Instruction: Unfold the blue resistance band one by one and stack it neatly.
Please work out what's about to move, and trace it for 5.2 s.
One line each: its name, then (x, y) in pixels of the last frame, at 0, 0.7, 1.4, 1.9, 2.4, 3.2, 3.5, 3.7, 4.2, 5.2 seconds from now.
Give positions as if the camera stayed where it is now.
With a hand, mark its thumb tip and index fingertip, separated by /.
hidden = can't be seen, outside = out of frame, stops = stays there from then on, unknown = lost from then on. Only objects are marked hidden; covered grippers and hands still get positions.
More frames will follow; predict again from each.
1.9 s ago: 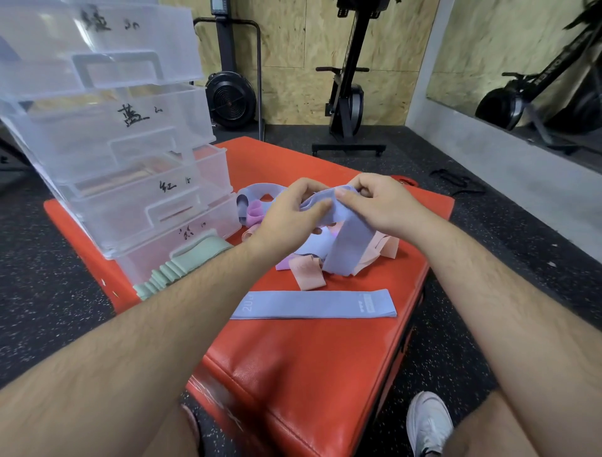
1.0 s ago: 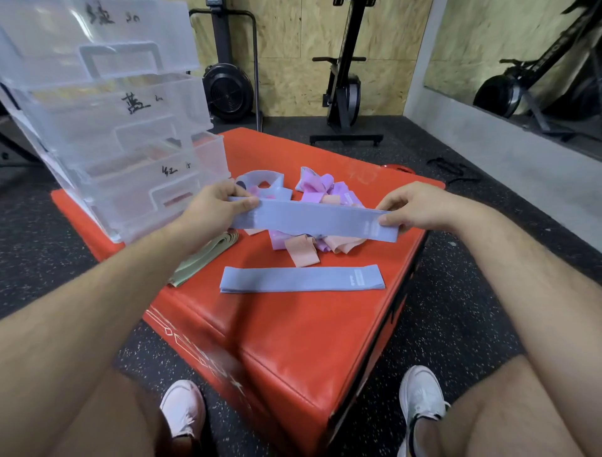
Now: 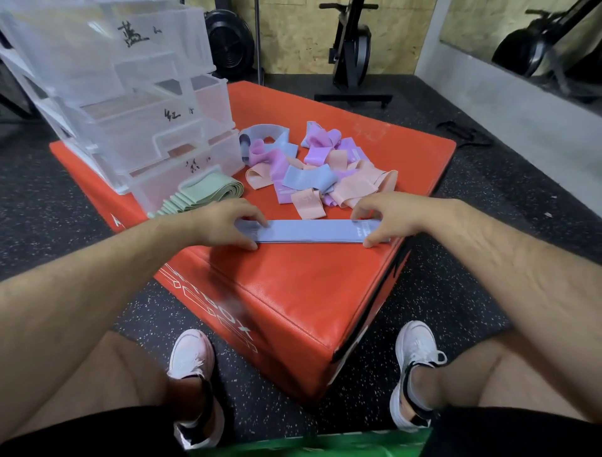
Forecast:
blue resistance band: (309, 178) (311, 177) (319, 166) (330, 154) (330, 166) (326, 155) (318, 160) (315, 172) (308, 229) (310, 230)
left hand: (259, 249)/(266, 228) (302, 187)/(305, 176) (304, 164)/(304, 148) (316, 125)/(312, 129) (301, 156)/(315, 121) (274, 131)/(270, 119) (254, 138)/(251, 126) (245, 159)/(241, 149) (237, 224)/(242, 215) (268, 242)/(269, 222)
right hand: (366, 246)/(355, 222) (329, 181)/(321, 180) (333, 159)/(320, 153) (342, 147)/(332, 139) (315, 163)/(323, 133) (347, 171)/(362, 170) (369, 178)/(376, 177) (382, 182)/(382, 180) (374, 223)/(363, 212) (354, 239)/(349, 220)

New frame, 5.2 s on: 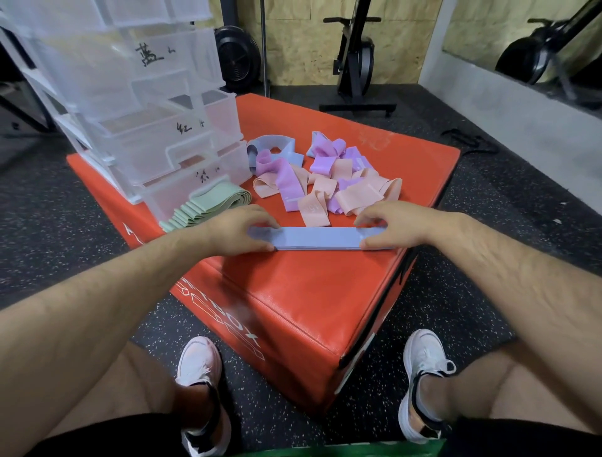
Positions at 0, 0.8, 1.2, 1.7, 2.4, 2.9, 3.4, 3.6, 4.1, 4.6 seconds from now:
blue resistance band: (271, 143) (271, 143) (256, 148) (269, 136) (332, 167) (322, 174) (319, 163) (320, 142) (319, 124) (323, 153)
blue resistance band: hidden hidden hidden hidden (330, 177) (325, 183) (318, 185) stops
left hand: (275, 249)/(276, 230) (286, 163)/(277, 162) (282, 164)/(280, 175) (285, 167)/(282, 172) (303, 174)/(300, 158) (314, 182)/(311, 168) (304, 159)/(306, 164) (301, 148)/(301, 148) (296, 133)/(299, 134) (297, 143)/(298, 155)
right hand: (360, 247)/(354, 228) (296, 160)/(287, 155) (265, 142)/(251, 133) (287, 132)/(269, 130) (336, 153)/(335, 140) (328, 169)/(330, 155) (334, 167)/(329, 166) (339, 143)/(334, 145) (351, 111)/(342, 113) (353, 145)/(349, 146)

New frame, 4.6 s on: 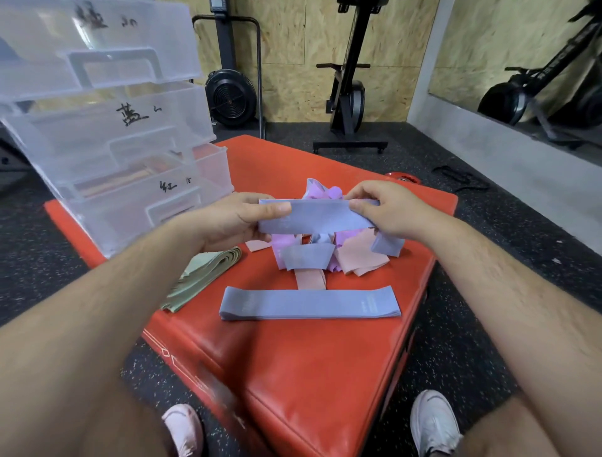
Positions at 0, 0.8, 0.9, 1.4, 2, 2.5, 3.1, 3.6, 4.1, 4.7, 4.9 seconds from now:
blue resistance band: (320, 215) (311, 297) (310, 301) stops
blue resistance band: (309, 254) (309, 254) (309, 254) (309, 254) (309, 254) (311, 246) (301, 202) (321, 219) (308, 237) (317, 223) (320, 221)
left hand: (291, 210)/(292, 218) (248, 292)/(240, 282) (247, 295)/(241, 283) (263, 324)/(260, 295) (264, 323)/(267, 294) (304, 274)/(301, 240) (296, 211)/(294, 186) (282, 213)/(281, 201) (309, 205)/(292, 192) (299, 234)/(304, 193) (304, 234)/(308, 211)
right hand: (351, 203)/(347, 203) (380, 285)/(379, 282) (379, 289)/(377, 286) (369, 318)/(361, 285) (365, 320)/(358, 288) (317, 272)/(318, 254) (345, 184)/(336, 177) (361, 182)/(349, 177) (331, 232)/(317, 201) (325, 198)/(324, 195) (333, 196)/(331, 192)

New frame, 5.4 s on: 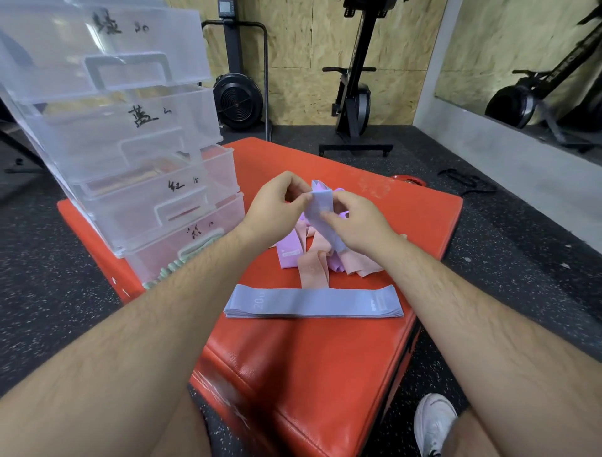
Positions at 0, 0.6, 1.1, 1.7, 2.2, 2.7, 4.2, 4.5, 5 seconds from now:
blue resistance band: (323, 217) (313, 202) (314, 226) (312, 300) (321, 304) (327, 301) (320, 300) stops
blue resistance band: hidden hidden hidden hidden hidden (316, 196) (313, 179) (308, 195) (325, 152)
left hand: (305, 195)/(305, 194) (286, 175)/(287, 181) (248, 207)/(244, 209) (237, 288)/(242, 280) (274, 325)/(282, 296) (271, 320)/(282, 294) (313, 208)/(309, 188) (306, 202)/(300, 189) (308, 191)/(305, 174)
right hand: (323, 212)/(324, 210) (335, 216)/(345, 224) (365, 226)/(370, 220) (373, 293)/(370, 286) (376, 324)/(357, 291) (384, 311)/(372, 291) (324, 186)/(318, 183) (308, 183)/(309, 188) (330, 134)/(321, 129)

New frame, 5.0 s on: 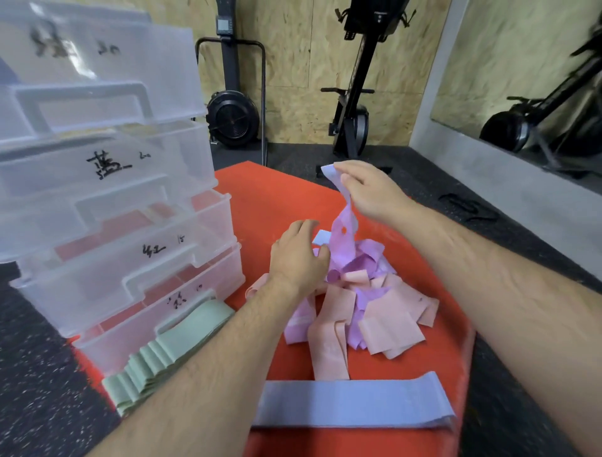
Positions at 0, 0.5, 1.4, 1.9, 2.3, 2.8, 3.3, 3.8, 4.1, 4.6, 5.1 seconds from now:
blue resistance band: (341, 198) (369, 203) (360, 369) (336, 365) (339, 419) (336, 427) (358, 430) hidden hidden hidden hidden
stack of blue resistance bands: (350, 405) (350, 405) (350, 405) (350, 405) (350, 405) (350, 405) (350, 405) (379, 408) (387, 408) (373, 428) (325, 435)
left hand: (321, 245)/(316, 222) (369, 225)/(346, 179) (337, 301)/(322, 305) (220, 301)/(203, 315) (231, 379)/(215, 378) (234, 395)/(221, 384) (298, 445)/(300, 398) (388, 442)/(384, 403) (387, 431)/(385, 398) (408, 359)/(402, 370) (286, 342)/(276, 356)
right hand: (347, 177)/(336, 169) (404, 143)/(386, 114) (335, 315)/(354, 327) (383, 374)/(396, 369) (422, 388)/(417, 369) (421, 403)/(422, 399) (405, 428)/(396, 385) (427, 404)/(442, 401) (421, 410)/(435, 408) (432, 403)/(433, 376) (312, 396)/(326, 394)

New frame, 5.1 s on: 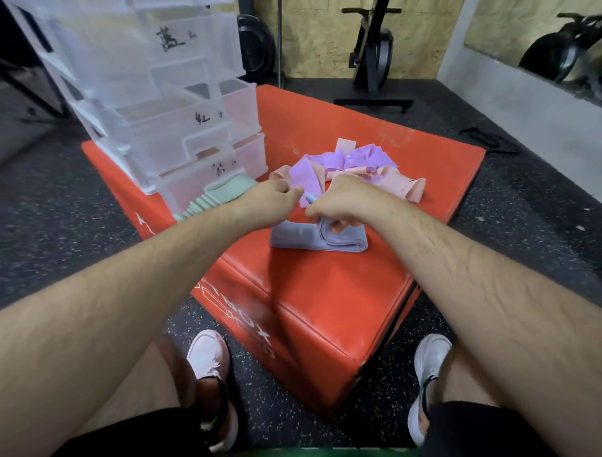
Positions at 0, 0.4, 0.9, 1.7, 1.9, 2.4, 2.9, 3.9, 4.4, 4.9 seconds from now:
stack of blue resistance bands: (325, 237) (310, 238) (318, 233) (292, 215) (294, 194) (268, 159) (283, 150) (287, 156) (284, 157) (280, 157)
pile of pink and purple resistance bands: (348, 172) (348, 172) (348, 172) (348, 172) (348, 172) (355, 168) (363, 176) stops
left hand: (300, 187)/(292, 204) (287, 192)/(278, 215) (291, 223)/(290, 226) (306, 210)/(308, 174) (299, 197)/(302, 181) (274, 151)/(265, 135) (285, 140)/(276, 129) (276, 164)/(275, 143) (271, 164)/(272, 167) (270, 175)/(270, 176)
right hand: (316, 214)/(326, 210) (276, 224)/(297, 223) (342, 216)/(353, 221) (312, 198)/(319, 166) (303, 172)/(310, 141) (288, 182)/(281, 173) (336, 164)/(336, 163) (279, 188)/(282, 171) (279, 190)/(280, 171) (282, 183)/(281, 177)

